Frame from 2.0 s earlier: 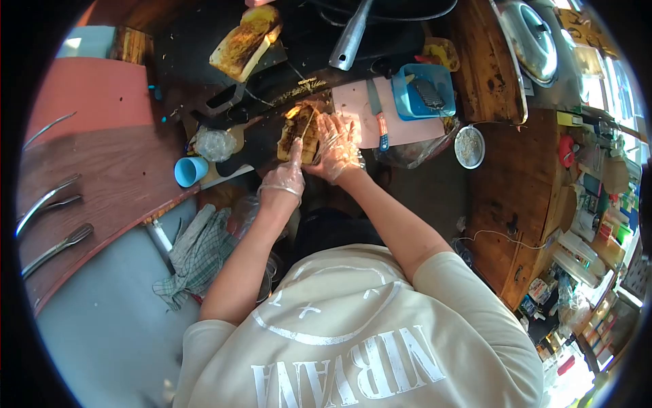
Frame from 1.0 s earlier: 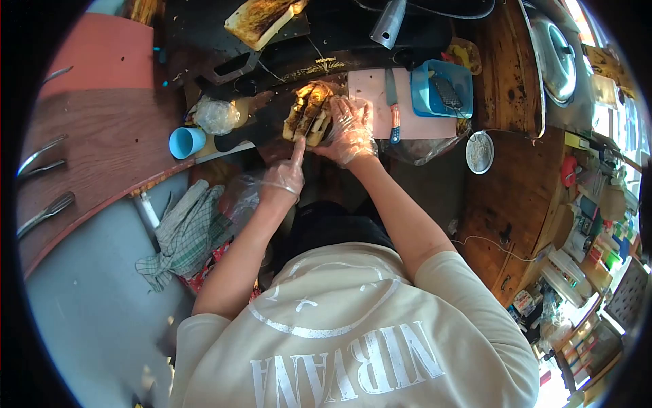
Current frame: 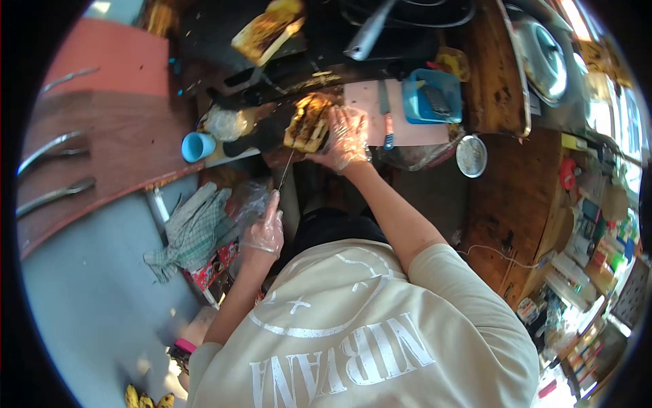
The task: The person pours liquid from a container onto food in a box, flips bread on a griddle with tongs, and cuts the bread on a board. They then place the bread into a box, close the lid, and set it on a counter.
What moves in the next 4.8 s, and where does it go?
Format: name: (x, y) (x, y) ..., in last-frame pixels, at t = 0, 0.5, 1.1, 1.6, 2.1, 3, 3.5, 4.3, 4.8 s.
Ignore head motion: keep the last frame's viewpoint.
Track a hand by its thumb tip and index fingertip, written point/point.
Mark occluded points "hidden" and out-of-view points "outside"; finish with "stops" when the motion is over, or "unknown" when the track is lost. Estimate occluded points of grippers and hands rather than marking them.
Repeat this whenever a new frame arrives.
white-handled knife: (282, 182) (365, 110) (368, 122) stops
brown cardboard takeaway box: hidden hidden (625, 218) (618, 203) (620, 206) (625, 215) hidden (592, 237) (490, 221)
left hand: (278, 222)/(275, 193) (374, 140)/(370, 115) (432, 154)/(418, 133) (499, 214)/(489, 195) (489, 240)/(480, 223) (531, 239)/(527, 222) (602, 241)/(602, 222) (581, 240)/(581, 219) (274, 184)/(267, 164)
right hand: (313, 158)/(336, 108) (466, 228)/(464, 221) (623, 224)/(623, 223) (626, 213)/(628, 211) (626, 218)/(628, 220) (636, 229)/(634, 229) unknown

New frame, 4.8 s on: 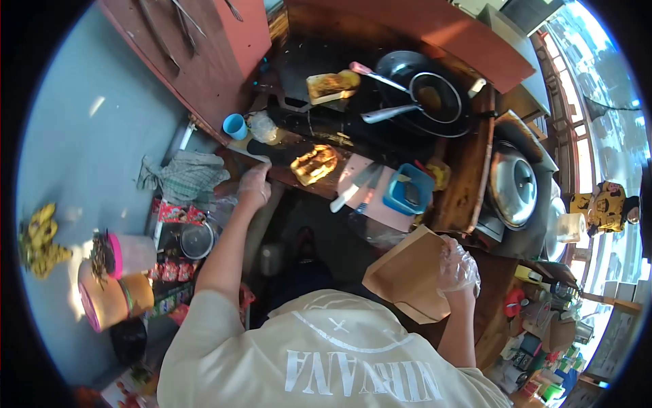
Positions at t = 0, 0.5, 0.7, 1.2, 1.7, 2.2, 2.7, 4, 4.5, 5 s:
dark-grilled toast sandwich: (314, 164) (314, 164) (314, 164) (282, 176) (297, 173) (296, 171) (296, 167) (310, 170) (318, 171) (336, 194)
brown cardboard takeaway box: (413, 275) (380, 271) (377, 265) (352, 208) (328, 201) (328, 195) (319, 178) (319, 182) (324, 186) (344, 211)
dark cutting board: (303, 166) (303, 166) (299, 169) (274, 180) (290, 175) (289, 172) (286, 169) (234, 176) (234, 173) (287, 158)
left hand: (269, 183)/(274, 167) (259, 156)/(265, 149) (256, 168)/(260, 158) (229, 206)/(228, 190) (241, 193)/(244, 174) (242, 190)/(245, 172) (241, 190)/(245, 169) (197, 220)/(193, 195) (195, 212)/(195, 192) (250, 176)/(257, 157)
right hand: (443, 257)/(445, 243) (412, 258)/(416, 242) (410, 241)/(416, 235) (373, 191)/(380, 177) (342, 181)/(342, 180) (339, 171)/(343, 168) (313, 155)/(321, 137) (312, 180)/(303, 157) (347, 177)/(349, 169) (371, 203)/(370, 196)

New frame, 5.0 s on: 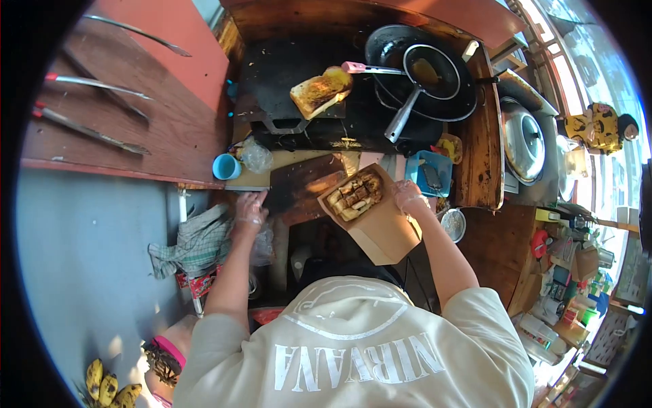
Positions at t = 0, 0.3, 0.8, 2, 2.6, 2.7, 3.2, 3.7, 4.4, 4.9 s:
dark-grilled toast sandwich: (354, 196) (352, 201) (353, 185) (359, 187) (372, 198) (374, 200) (380, 203) (376, 185) (384, 170) (379, 166)
golden toast sandwich: (321, 93) (321, 93) (321, 93) (321, 93) (321, 93) (321, 90) (322, 169) stops
brown cardboard takeaway box: (371, 214) (362, 222) (358, 206) (370, 207) (378, 219) (378, 221) (382, 224) (380, 205) (382, 185) (378, 184)
dark cutting board: (304, 190) (318, 186) stops
red-handled metal tongs: (92, 107) (92, 107) (92, 107) (105, 115) (273, 129) (284, 121) (285, 188) (237, 156) (117, 76) (86, 113)
left hand: (264, 213)/(263, 191) (273, 188)/(271, 171) (218, 192)/(211, 182) unknown
right hand: (397, 200)/(392, 191) (391, 207)/(391, 205) (387, 206)/(385, 201) (402, 201)/(400, 198) (410, 221)/(407, 211) (410, 225)/(408, 215) (417, 234)/(414, 221) (403, 212)/(404, 206) (406, 199)/(408, 196) (405, 188)/(405, 185)

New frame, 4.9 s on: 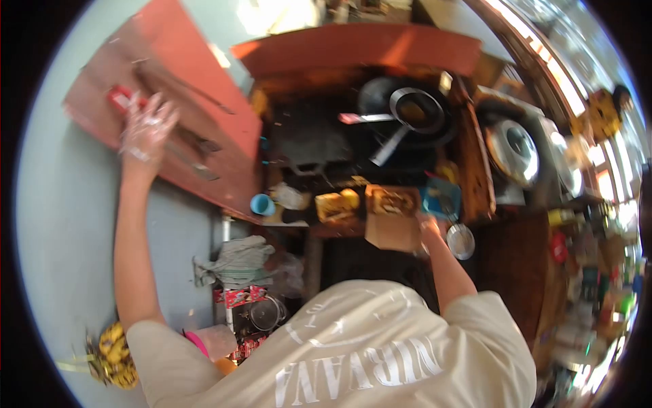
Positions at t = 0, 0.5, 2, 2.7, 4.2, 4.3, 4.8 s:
dark-grilled toast sandwich: (391, 202) (395, 205) (521, 321) (524, 360) (537, 321) (540, 320) (546, 324)
brown cardboard takeaway box: (392, 217) (395, 219) (513, 340) (517, 373) (537, 334) (540, 332) (549, 335)
cardboard box of cheese-topped toast: hidden hidden (573, 310) (567, 289) (560, 273) stops
left hand: (162, 127)/(171, 109) (311, 223)/(315, 213) (537, 284)/(534, 281) (574, 271)/(571, 267) (477, 304)/(470, 297) (463, 314)/(455, 307) (394, 239)/(389, 236)
right hand: (417, 218)/(416, 216) (420, 215)/(420, 216) (523, 356)/(527, 352) (533, 377)/(531, 379) (553, 329)/(553, 327) (555, 326)/(555, 325) (561, 316)/(562, 311)

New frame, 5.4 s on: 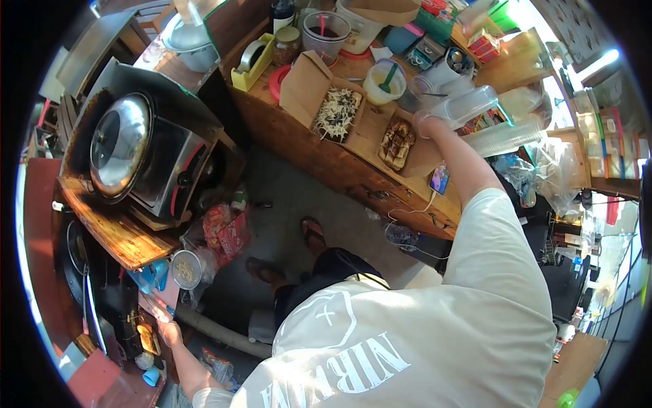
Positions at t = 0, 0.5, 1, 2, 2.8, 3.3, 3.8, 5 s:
white-handled knife: (156, 311) (159, 345) (164, 374) (150, 357) (145, 356) (148, 350) (143, 349) (154, 374)
left hand: (165, 317)/(160, 312) (184, 345)/(175, 340) (176, 372)/(173, 373) (173, 365)/(156, 360) (165, 365)/(149, 357) (172, 357)/(154, 353) (167, 360)/(149, 352) (175, 377)/(160, 373)
right hand: (423, 128)/(424, 126) (419, 126)/(417, 125) (176, 339)/(182, 329) (148, 330)/(150, 320) (150, 329)/(150, 319) (148, 330)/(149, 323) (148, 330)/(149, 323) (153, 326)/(152, 317)

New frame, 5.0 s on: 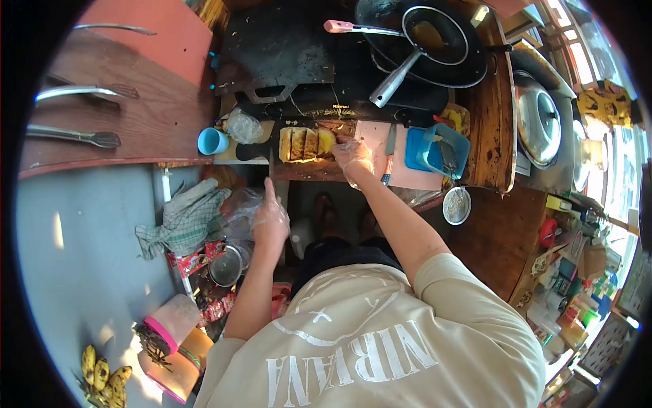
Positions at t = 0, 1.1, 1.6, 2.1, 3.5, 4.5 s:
white-handled knife: (270, 170) (316, 135) (306, 149) (302, 156) (321, 148) (308, 161)
left hand: (283, 207)/(270, 178) (293, 163)/(306, 140) (287, 174)/(300, 152) (286, 179)/(297, 155) (303, 175)/(314, 152) (293, 188)/(303, 164)

